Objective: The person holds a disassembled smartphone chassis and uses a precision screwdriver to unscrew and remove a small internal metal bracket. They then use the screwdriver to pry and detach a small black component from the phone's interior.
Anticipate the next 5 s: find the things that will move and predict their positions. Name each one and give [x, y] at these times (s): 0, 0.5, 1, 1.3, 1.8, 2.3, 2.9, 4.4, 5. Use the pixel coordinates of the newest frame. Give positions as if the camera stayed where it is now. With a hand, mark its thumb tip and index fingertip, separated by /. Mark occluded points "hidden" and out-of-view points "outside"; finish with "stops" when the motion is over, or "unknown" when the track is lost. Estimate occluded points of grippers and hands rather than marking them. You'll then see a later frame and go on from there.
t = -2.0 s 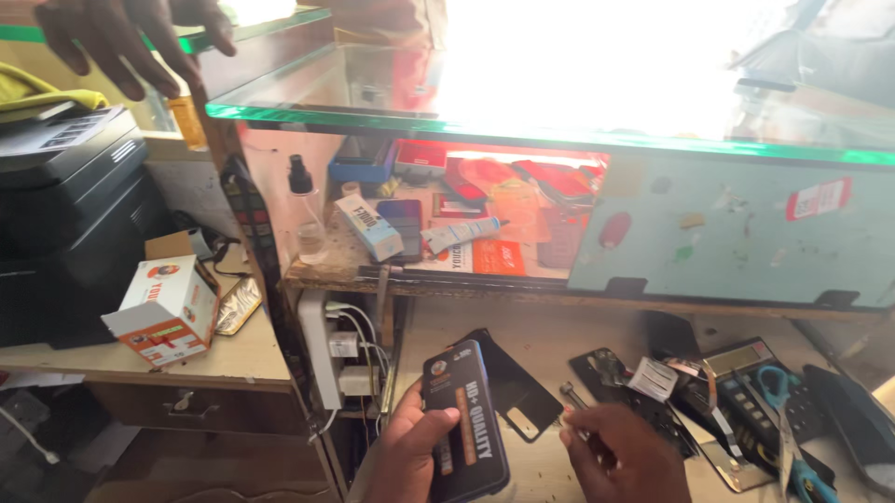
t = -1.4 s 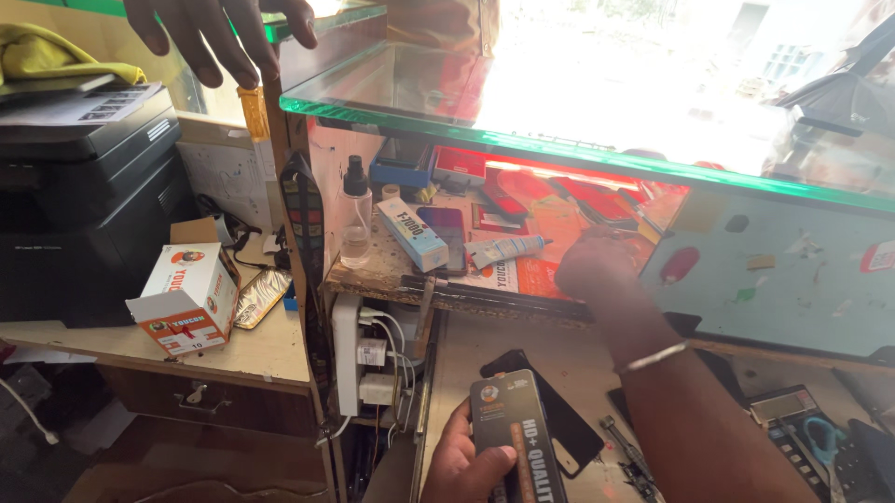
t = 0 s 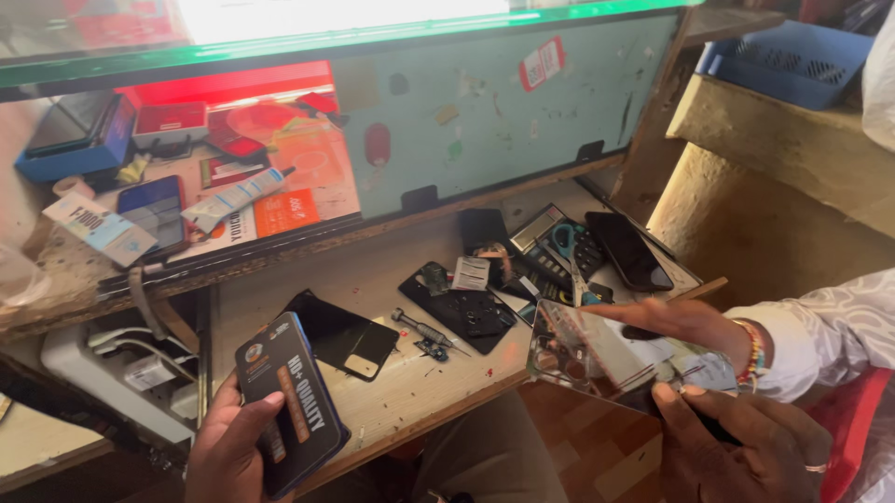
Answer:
blue smartphone chassis with printed screen film: [291, 402] [300, 384] [309, 390] [315, 389] [323, 397] [315, 392] [333, 403] [331, 383] [356, 395]
silver precision screwdriver: [424, 330] [424, 330] [424, 330] [413, 314] [390, 307] [422, 371] [449, 370] [418, 430] [428, 428]
left hand: [272, 395]/[273, 357] [284, 382]/[285, 338] [302, 402]/[271, 326] [305, 403]/[266, 331] [311, 409]/[280, 334] [297, 401]/[315, 366] [321, 410]/[332, 388] [281, 379]/[283, 346] [332, 399]/[317, 378]
right hand: [664, 414]/[666, 397] [574, 399]/[579, 374] [419, 341]/[427, 316] [417, 324]/[418, 305] [363, 325]/[363, 329] [371, 373]/[374, 351] [380, 376]/[380, 341] [389, 424]/[391, 379] [395, 421]/[397, 383]

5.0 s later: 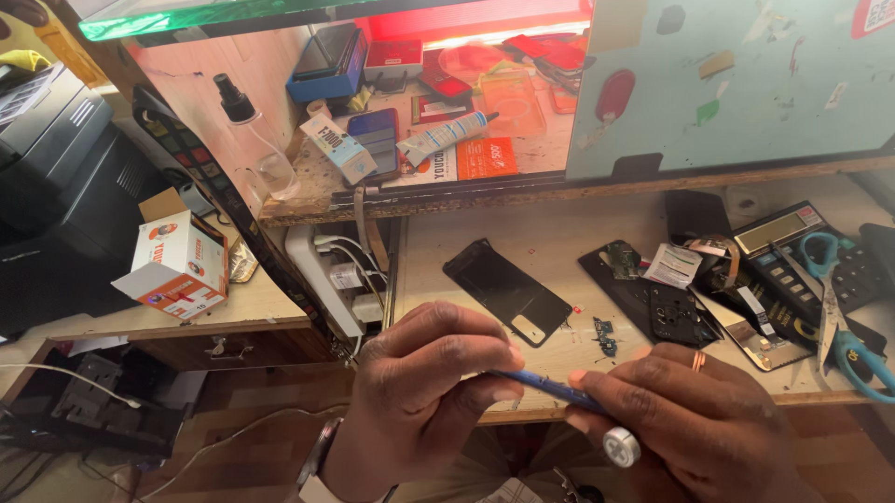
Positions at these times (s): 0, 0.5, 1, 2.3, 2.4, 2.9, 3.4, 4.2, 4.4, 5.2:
blue smartphone chassis with printed screen film: [543, 386] [537, 380] [549, 383] [560, 315] [562, 313] [546, 347] [542, 351] [551, 361] [546, 363] [512, 371]
silver precision screwdriver: [618, 444] [625, 437] [618, 435] [645, 319] [647, 325] [621, 354] [621, 360] [648, 392] [652, 399] [685, 402]
left hand: [521, 386]/[509, 359] [516, 378]/[513, 371] [500, 394]/[533, 371] [543, 369]/[527, 407] [551, 373]/[525, 411] [518, 327]/[487, 367] [492, 308]/[456, 356] [480, 346]/[461, 315] [484, 346]/[461, 306] [475, 341]/[524, 336]
right hand: [577, 423]/[585, 381] [583, 423]/[589, 380] [584, 420]/[590, 379] [613, 314]/[591, 321] [614, 320]/[594, 322] [599, 358]/[580, 350] [596, 361]/[574, 352] [598, 369]/[574, 328] [600, 377]/[571, 342] [579, 393]/[568, 362]

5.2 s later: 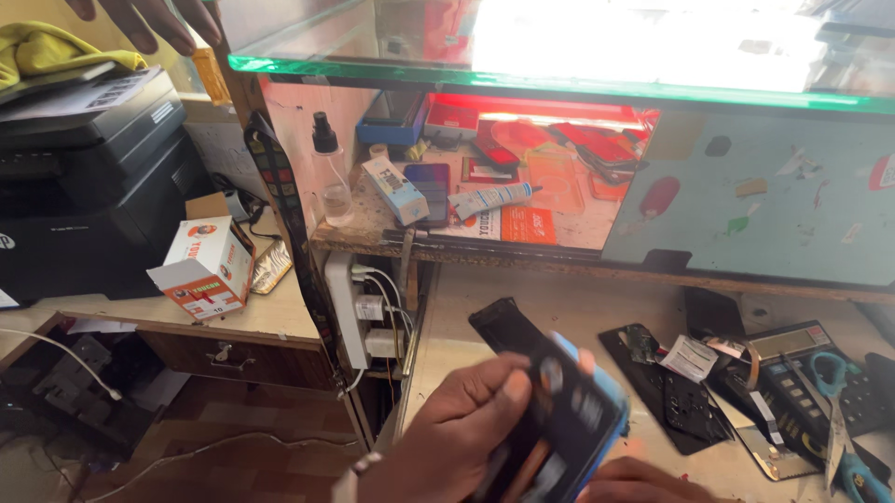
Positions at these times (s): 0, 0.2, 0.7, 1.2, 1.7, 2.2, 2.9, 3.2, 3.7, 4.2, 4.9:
blue smartphone chassis with printed screen film: [557, 426] outside outside [536, 411] [475, 361] [463, 375] [479, 396] [489, 403] [501, 413] [497, 420] [502, 435]
silver precision screwdriver: [717, 485] [737, 486] outside [612, 469] [670, 420] [666, 386] [641, 399] [644, 407] [637, 414] [587, 397] [588, 409]
left hand: [528, 391]/[569, 395] [540, 485]/outside [548, 502]/outside [509, 355]/[538, 361] [457, 359]/[474, 341] [432, 335]/[480, 346] [469, 390]/[473, 340] [484, 402]/[498, 374] [507, 413]/[514, 397] [517, 427]/[509, 408] [514, 428]/[512, 428]
right hand: [596, 465]/[585, 432] [649, 497]/[633, 452] outside [568, 456]/[549, 435] [652, 376]/[615, 391] [641, 387]/[639, 373] [633, 414]/[655, 364] [633, 425]/[652, 373] [629, 431]/[647, 383] [581, 409]/[614, 375] [577, 419]/[610, 387]

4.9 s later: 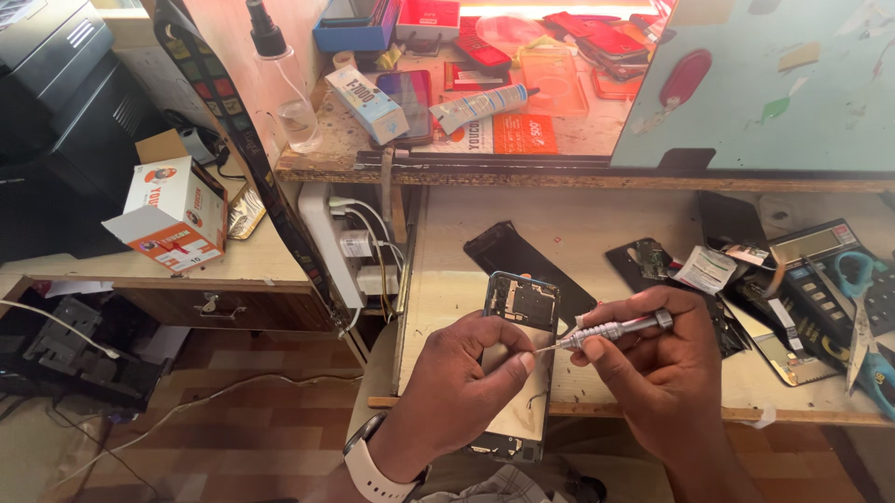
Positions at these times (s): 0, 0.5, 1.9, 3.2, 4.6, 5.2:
blue smartphone chassis with printed screen film: [515, 367] [519, 369] [511, 378] [509, 386] [505, 389] [500, 383]
silver precision screwdriver: [610, 331] [617, 334] [648, 326] [607, 344] [590, 331] [604, 311]
left hand: [528, 359]/[525, 359] [534, 363]/[525, 361] [516, 345]/[497, 305] [510, 349]/[515, 291] [504, 352]/[510, 293] [506, 344]/[509, 286]
right hand: [598, 343]/[636, 306] [601, 347]/[643, 307] [638, 336]/[681, 296] [585, 353]/[624, 314] [557, 351]/[576, 299] [579, 326]/[605, 282]

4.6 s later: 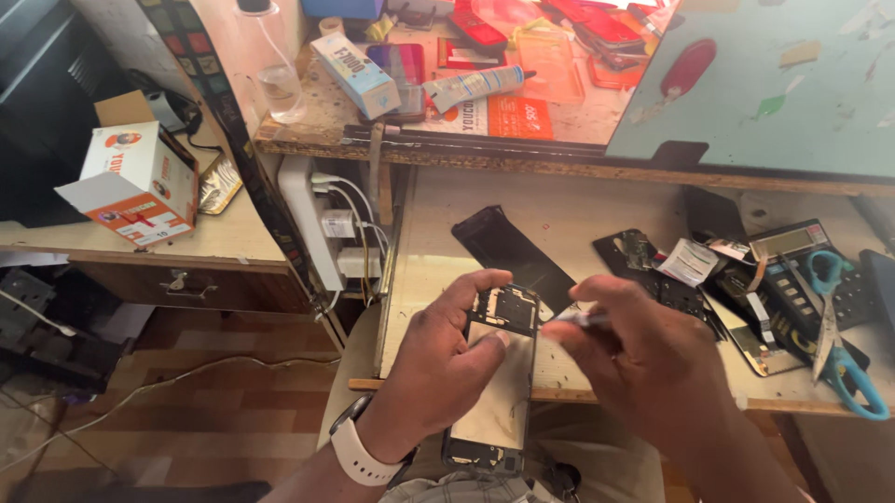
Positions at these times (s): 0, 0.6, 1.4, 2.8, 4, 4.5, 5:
blue smartphone chassis with printed screen film: [494, 377] [489, 371] [446, 328] [503, 354] [502, 361] [511, 363] [509, 365]
silver precision screwdriver: [585, 320] [597, 301] [542, 359] [570, 304] [540, 299] [537, 314] [527, 321]
left hand: [495, 340]/[502, 279] [496, 331]/[501, 272] [435, 287]/[438, 238] [499, 330]/[478, 247] [481, 316]/[486, 266] stops
right hand: [550, 339]/[572, 287] [572, 315]/[600, 271] [538, 377]/[529, 361] [535, 324]/[538, 324] [521, 312]/[530, 302] [517, 313]/[515, 305] [522, 325]/[511, 309]

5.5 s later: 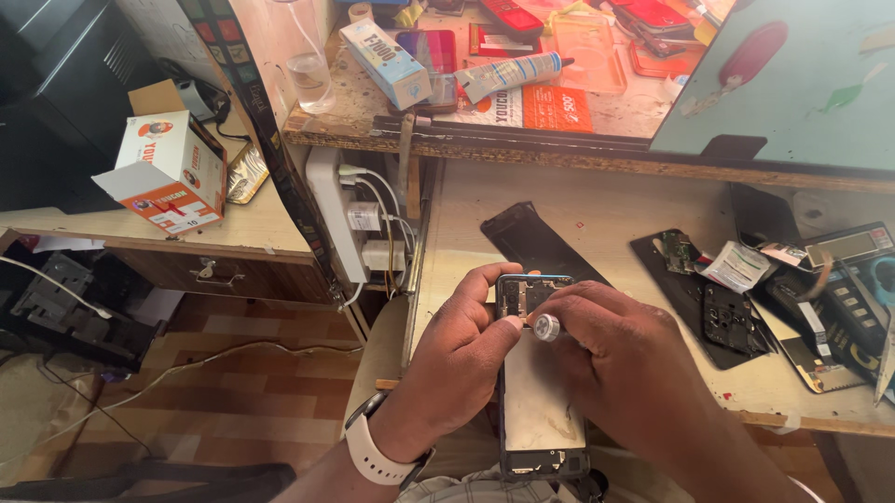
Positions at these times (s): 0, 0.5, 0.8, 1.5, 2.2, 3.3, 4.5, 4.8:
silver precision screwdriver: [550, 328] [555, 322] [562, 321] [566, 324] [568, 320] [588, 302] [568, 338] [573, 338]
right hand: [561, 344]/[540, 314] [552, 338]/[547, 323] [552, 331]/[544, 313] [555, 335]/[546, 323] [568, 334]/[546, 322] [545, 320]/[573, 280] [553, 341]/[542, 321] [550, 343]/[540, 317]

